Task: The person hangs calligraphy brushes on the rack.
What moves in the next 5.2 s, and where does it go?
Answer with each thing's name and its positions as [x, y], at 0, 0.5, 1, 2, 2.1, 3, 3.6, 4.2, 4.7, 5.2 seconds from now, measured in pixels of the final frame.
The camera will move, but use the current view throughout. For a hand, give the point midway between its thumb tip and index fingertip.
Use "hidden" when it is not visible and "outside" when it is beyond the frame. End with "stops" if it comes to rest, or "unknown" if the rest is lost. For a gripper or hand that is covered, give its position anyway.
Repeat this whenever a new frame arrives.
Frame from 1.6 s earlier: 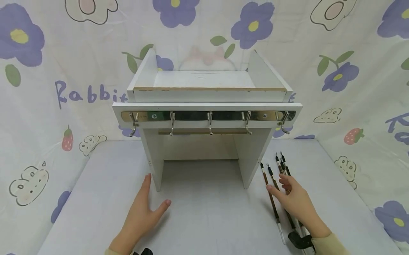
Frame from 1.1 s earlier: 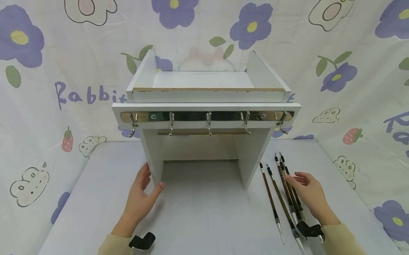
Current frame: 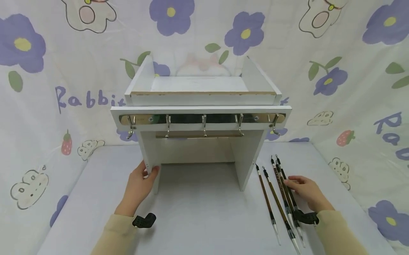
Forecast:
black calligraphy brush: [290, 192] [288, 190] [291, 191] [295, 182] [295, 177] [297, 174] [304, 181] [300, 188] [297, 186] [302, 185]
right hand: [283, 175] [283, 176] [283, 178] [287, 173] [288, 170] [290, 163] [286, 169] [280, 174] [282, 172] [284, 172]

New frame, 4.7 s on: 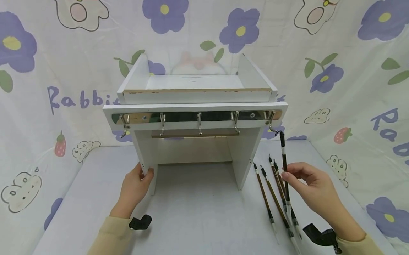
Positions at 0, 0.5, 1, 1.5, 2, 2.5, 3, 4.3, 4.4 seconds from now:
black calligraphy brush: [286, 178] [288, 178] [289, 177] [291, 178] [291, 176] [291, 175] [295, 177] [297, 175] [298, 175]
right hand: [279, 170] [281, 170] [283, 170] [284, 170] [284, 169] [285, 170] [287, 171] [289, 169] [290, 169]

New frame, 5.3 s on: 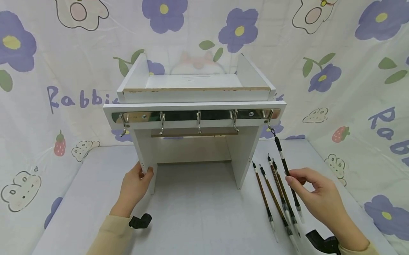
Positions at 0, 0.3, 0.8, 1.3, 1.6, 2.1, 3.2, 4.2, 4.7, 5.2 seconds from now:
black calligraphy brush: [289, 181] [289, 179] [289, 177] [290, 175] [289, 174] [288, 176] [263, 169] [257, 164] stops
right hand: [283, 174] [284, 174] [284, 173] [284, 172] [283, 170] [282, 170] [261, 167] [255, 165] [262, 162] [274, 166]

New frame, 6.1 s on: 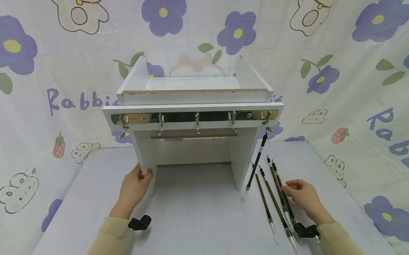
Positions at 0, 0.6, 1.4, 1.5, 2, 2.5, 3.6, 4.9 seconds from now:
olive-brown calligraphy brush: [284, 196] [286, 196] [286, 194] [287, 192] [301, 179] [303, 166] [276, 173] [251, 179]
right hand: [280, 180] [280, 184] [281, 184] [281, 182] [291, 166] [292, 159] [270, 167] [250, 173]

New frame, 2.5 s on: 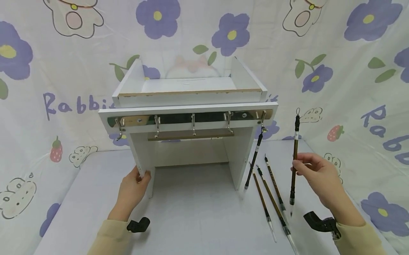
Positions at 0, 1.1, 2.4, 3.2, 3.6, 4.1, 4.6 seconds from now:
olive-brown calligraphy brush: [295, 164] [268, 171] [246, 178] [246, 179] [241, 175] [234, 168] [227, 165]
right hand: [288, 158] [266, 165] [246, 172] [245, 173] [241, 171] [235, 166] [228, 164]

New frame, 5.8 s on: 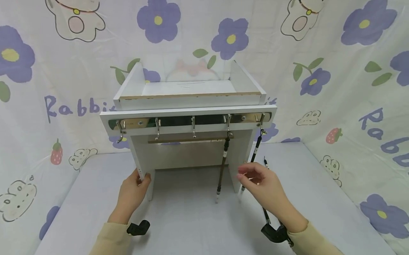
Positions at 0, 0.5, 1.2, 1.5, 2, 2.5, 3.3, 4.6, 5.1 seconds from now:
reddish-brown calligraphy brush with gold lettering: [267, 165] [267, 165] [267, 165] [267, 165] [276, 190] [275, 190] [280, 183] [277, 169] [275, 169]
right hand: [239, 170] [257, 170] [270, 173] [272, 176] [272, 181] [273, 186] [275, 178] [272, 168] [269, 169]

